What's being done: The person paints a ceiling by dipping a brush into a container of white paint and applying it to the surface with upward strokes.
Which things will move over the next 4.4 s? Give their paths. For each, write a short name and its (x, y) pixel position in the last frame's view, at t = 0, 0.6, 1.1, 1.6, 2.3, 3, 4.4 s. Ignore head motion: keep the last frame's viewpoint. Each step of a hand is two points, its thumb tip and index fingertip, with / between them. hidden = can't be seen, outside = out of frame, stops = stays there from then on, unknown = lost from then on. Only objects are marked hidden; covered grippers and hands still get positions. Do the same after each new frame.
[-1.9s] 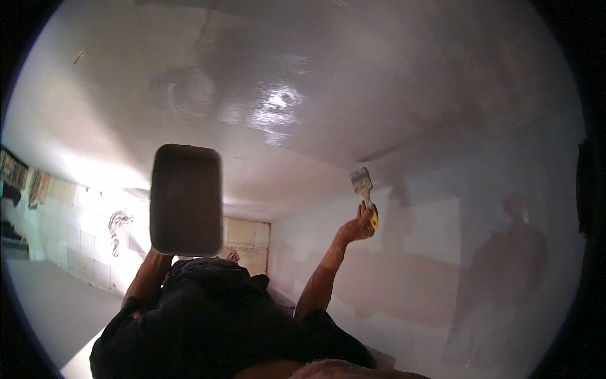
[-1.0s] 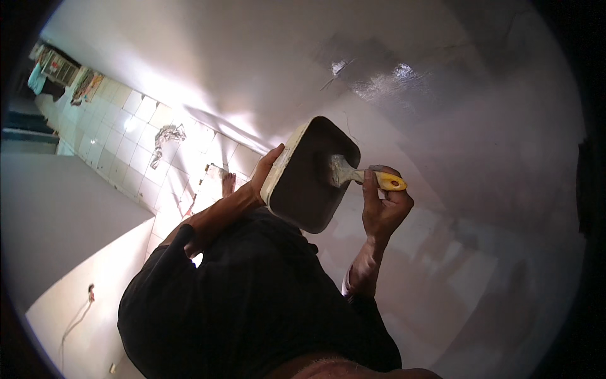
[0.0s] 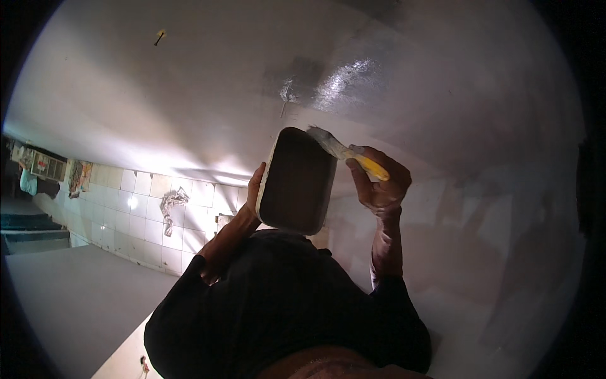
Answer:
yellow-handled paintbrush: (347, 153) (301, 164) (316, 143) (279, 173) (307, 133) (284, 130) (349, 152)
rectangular plastic paint container: (296, 181) (279, 168) (276, 171) (269, 166) (193, 152) (176, 147) (175, 151)
left hand: (265, 163)/(291, 163) (244, 148)/(277, 147) (243, 152)/(268, 153) (238, 149)/(261, 146) (186, 145)/(223, 140) (171, 138)/(207, 131) (168, 141)/(205, 136)
right hand: (346, 162)/(358, 150) (315, 161)/(319, 156) (319, 152)/(329, 142) (290, 180)/(302, 167) (319, 151)/(325, 145) (281, 151)/(291, 145) (332, 167)/(342, 165)

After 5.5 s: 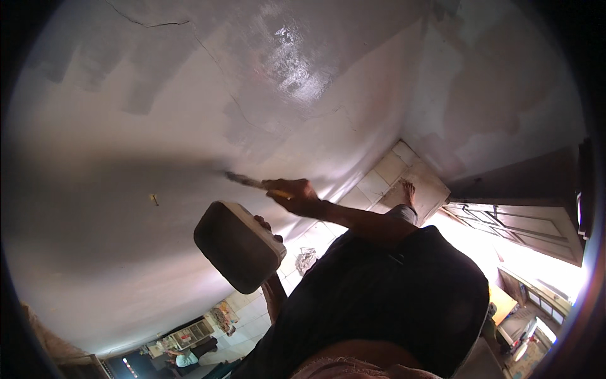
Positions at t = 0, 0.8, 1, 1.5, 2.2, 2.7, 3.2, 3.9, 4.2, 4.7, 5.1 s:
yellow-handled paintbrush: (259, 185) (257, 159) (316, 98) (258, 156) (321, 76) (205, 195) (200, 216) (242, 204) (235, 217) (219, 216) (221, 212)
rectangular plastic paint container: (240, 246) (239, 246) (240, 246) (240, 243) (253, 234) (260, 227) (263, 215) (294, 209) (296, 219) (274, 220) (269, 227)
left hand: (230, 242)/(247, 216) (231, 242)/(246, 218) (231, 242)/(245, 217) (232, 233)/(246, 212) (250, 223)/(263, 205) (248, 234)/(257, 215) (246, 230)/(251, 209) (269, 225)/(276, 206) (270, 234)/(278, 212) (256, 238)/(258, 218) (249, 242)/(250, 226)
right hand: (273, 191)/(270, 179) (276, 171)/(272, 156) (324, 116)/(326, 104) (279, 161)/(276, 149) (355, 67)/(354, 60) (206, 180)/(205, 161) (196, 218)/(198, 203) (238, 199)/(235, 186) (239, 219)/(230, 207) (222, 216)/(216, 200) (211, 190)/(214, 183)

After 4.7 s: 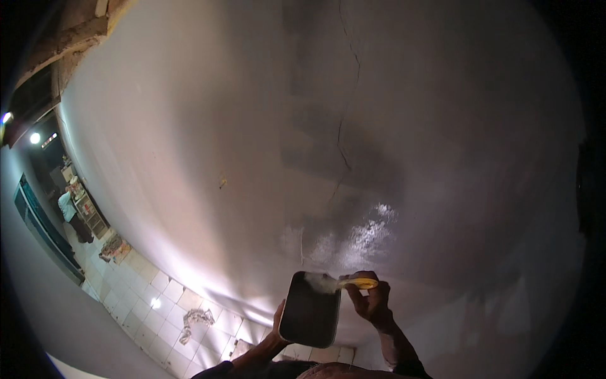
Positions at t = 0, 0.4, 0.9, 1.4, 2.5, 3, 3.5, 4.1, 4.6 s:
yellow-handled paintbrush: (341, 282) (329, 278) (300, 260) (286, 260) (275, 261) (266, 267) (273, 256) (253, 272) (273, 252)
rectangular plastic paint container: (310, 309) (302, 307) (279, 298) (271, 295) (265, 293) (265, 290) (268, 294) (262, 287) (256, 289)
left hand: (285, 300)/(305, 296) (277, 296)/(295, 292) (254, 286)/(270, 286) (246, 283)/(265, 283) (241, 280)/(261, 280) (238, 277)/(262, 276) (244, 281)/(261, 282) (235, 277)/(258, 275) (233, 279)/(252, 276)
right hand: (344, 286)/(351, 277) (348, 268)/(347, 265) (322, 243)/(321, 243) (290, 256)/(297, 251) (274, 264)/(282, 256) (265, 268)/(275, 261) (272, 260)/(276, 256) (252, 273)/(260, 266) (272, 256)/(279, 249)

